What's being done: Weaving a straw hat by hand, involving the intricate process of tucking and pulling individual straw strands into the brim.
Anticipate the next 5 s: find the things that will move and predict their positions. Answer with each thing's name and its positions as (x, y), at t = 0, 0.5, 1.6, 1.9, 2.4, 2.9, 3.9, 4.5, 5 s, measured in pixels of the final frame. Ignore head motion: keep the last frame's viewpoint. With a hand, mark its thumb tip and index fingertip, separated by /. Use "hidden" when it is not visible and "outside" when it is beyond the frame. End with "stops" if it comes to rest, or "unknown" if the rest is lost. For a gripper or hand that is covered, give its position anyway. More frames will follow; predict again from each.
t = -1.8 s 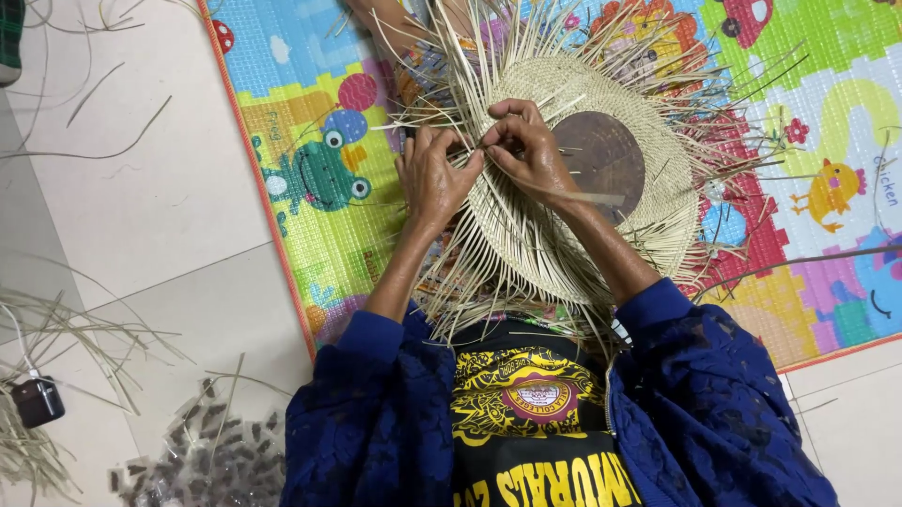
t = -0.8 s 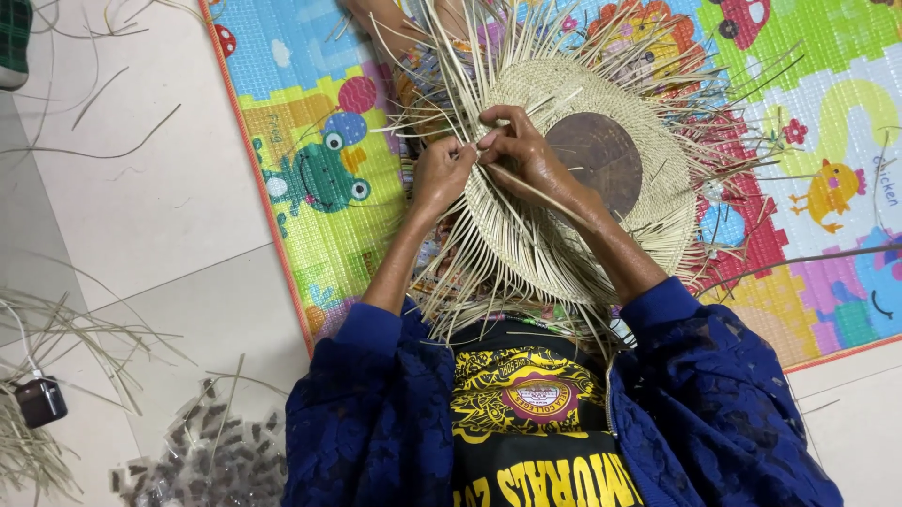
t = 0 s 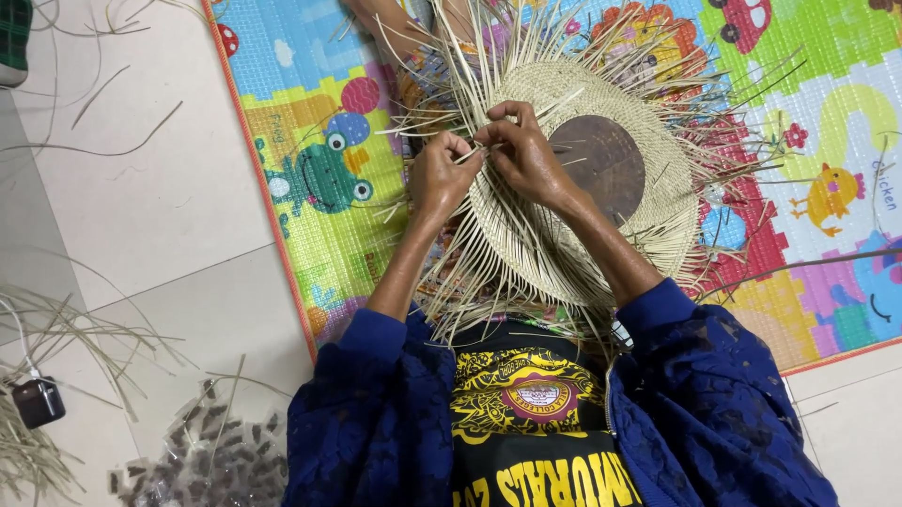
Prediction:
right hand: (493, 153)/(478, 139) (490, 155)/(477, 142) (507, 150)/(501, 91) (488, 153)/(488, 145) (484, 159)/(488, 149) (482, 160)/(483, 167) (500, 148)/(501, 138) (482, 146)/(480, 135) (484, 158)/(482, 154)

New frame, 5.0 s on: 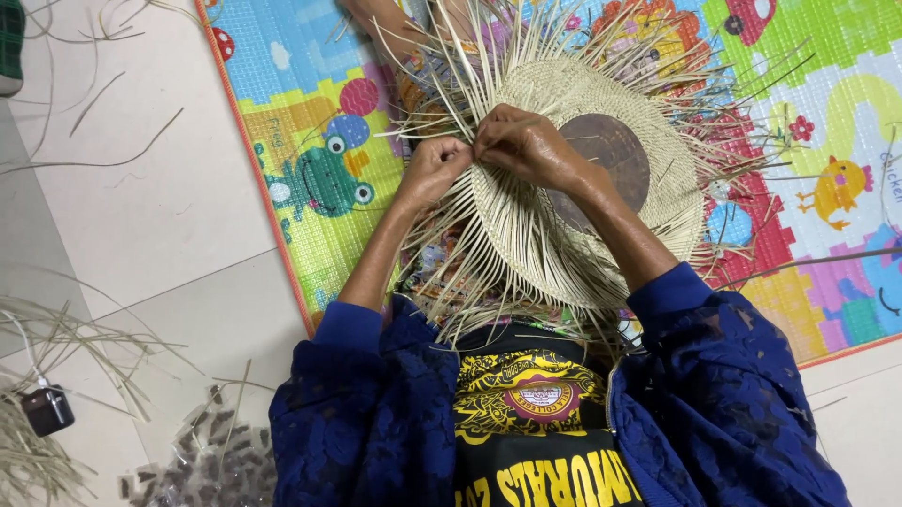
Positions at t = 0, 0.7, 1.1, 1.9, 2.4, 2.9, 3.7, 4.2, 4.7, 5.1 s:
left hand: (470, 157)/(474, 162) (471, 152)/(468, 148) (467, 152)/(467, 147) (475, 161)/(476, 145) (471, 152)/(472, 161) (471, 153)/(466, 150) (479, 149)/(466, 146) (482, 156)/(466, 153) (477, 161)/(461, 138) (491, 145)/(486, 154)
right hand: (481, 160)/(480, 156) (473, 145)/(477, 127) (477, 149)/(483, 132) (481, 139)/(483, 141) (483, 141)/(480, 134) (491, 138)/(488, 121) (546, 150)/(530, 154) (488, 153)/(480, 143) (494, 164)/(495, 154) (509, 133)/(500, 120)

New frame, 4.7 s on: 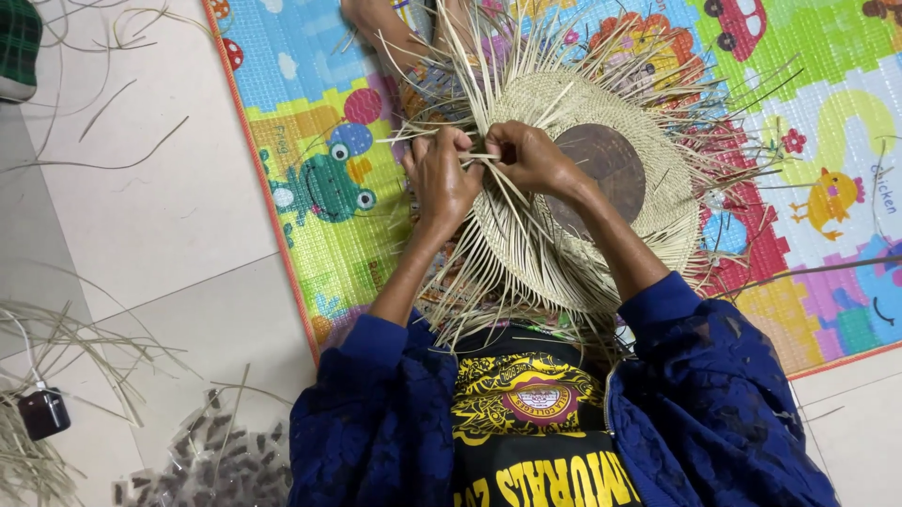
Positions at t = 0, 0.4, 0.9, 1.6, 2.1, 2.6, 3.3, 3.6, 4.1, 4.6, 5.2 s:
left hand: (477, 166)/(462, 144) (490, 151)/(486, 159) (457, 152)/(467, 159) (467, 167)/(469, 160) (473, 164)/(466, 167) (475, 161)/(475, 161) (473, 165)/(477, 159) (475, 159)/(477, 158) (475, 160)/(473, 161) (470, 156)/(475, 157) (479, 156)/(478, 154)
right hand: (494, 169)/(495, 160) (508, 138)/(498, 125) (488, 163)/(492, 155) (483, 147)/(479, 144) (478, 146)/(476, 142) (483, 135)/(482, 130) (499, 151)/(505, 154) (499, 143)/(510, 141) (484, 159)/(481, 146) (488, 172)/(487, 169) (476, 134)/(473, 133)

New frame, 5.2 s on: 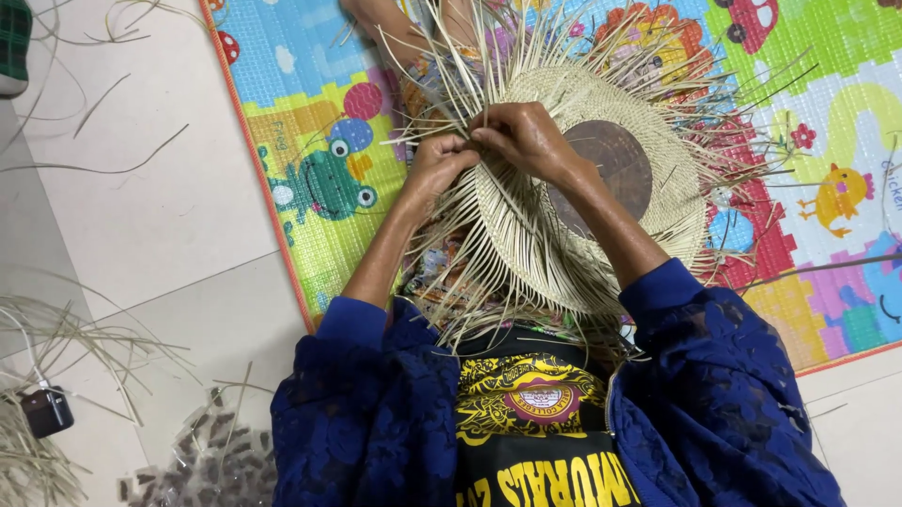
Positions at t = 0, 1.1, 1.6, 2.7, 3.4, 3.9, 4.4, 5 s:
left hand: (479, 156)/(478, 153) (487, 159)/(482, 153) (475, 156)/(474, 153) (481, 157)/(475, 156) (491, 149)/(466, 137) (456, 145)/(462, 155) (468, 163)/(469, 159) (467, 156)/(471, 157)
right hand: (476, 134)/(474, 132) (478, 125)/(472, 126) (484, 150)/(491, 134) (485, 149)/(476, 145) (477, 157)/(477, 139) (484, 157)/(487, 148) (486, 158)/(490, 162) (492, 162)/(496, 154)

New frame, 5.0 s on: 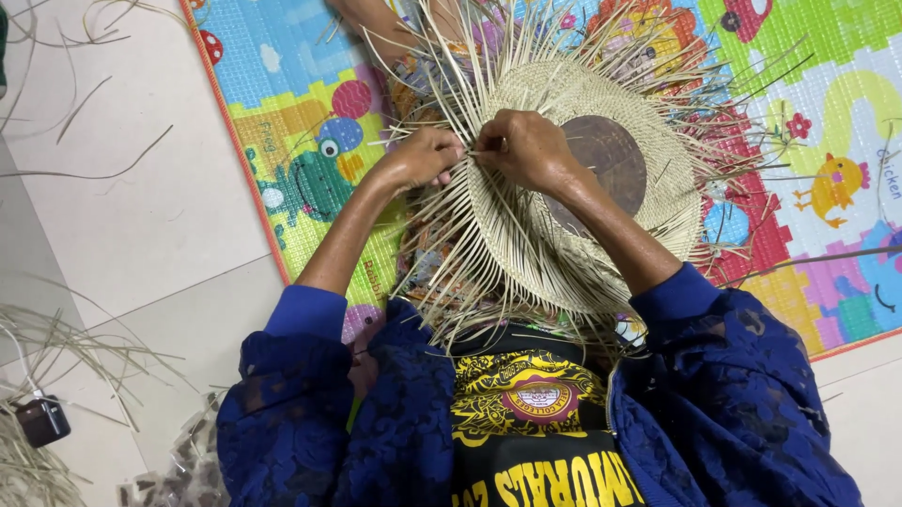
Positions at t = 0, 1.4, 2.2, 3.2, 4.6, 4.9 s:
left hand: (457, 155)/(461, 156) (459, 157)/(462, 164) (462, 161)/(458, 163) (458, 151)/(459, 159) (467, 136)/(468, 155) (466, 138)/(461, 156)
right hand: (482, 160)/(486, 152) (468, 157)/(466, 144) (461, 134)/(456, 132) (481, 165)/(473, 158) (482, 148)/(483, 139) (487, 169)/(497, 167)

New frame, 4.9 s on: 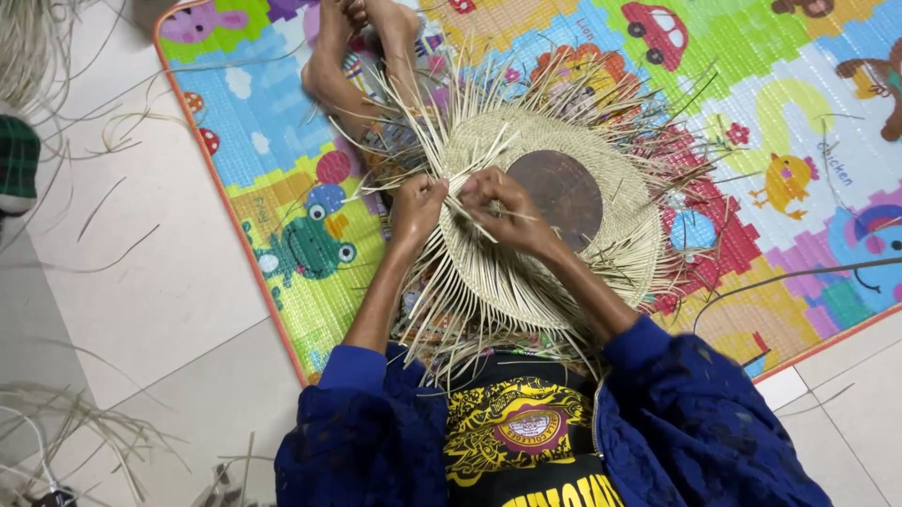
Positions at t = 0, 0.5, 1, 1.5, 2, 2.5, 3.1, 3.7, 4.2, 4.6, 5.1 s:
partly woven straw hat: (548, 211) (549, 217) (545, 212) (548, 215) (556, 212) (557, 209) (551, 218) (552, 219) (563, 223) (558, 228) (569, 224)
left hand: (443, 184)/(441, 201) (446, 192)/(440, 197) (448, 236)/(451, 243) (472, 235)/(467, 247) (470, 229)/(469, 240) (449, 217)/(453, 237) (449, 224)/(442, 231) (454, 229)/(450, 223) (462, 232)/(453, 229) (453, 241)/(442, 227) (461, 244)/(464, 241)
right hand: (464, 211)/(473, 209) (557, 194)/(577, 171) (530, 190)/(546, 151) (530, 189)/(543, 151) (536, 182)/(548, 146) (545, 183)/(563, 149) (478, 236)/(475, 227) (470, 228)/(462, 212) (463, 232)/(452, 223) (440, 294)/(437, 293) (432, 330)/(415, 321)

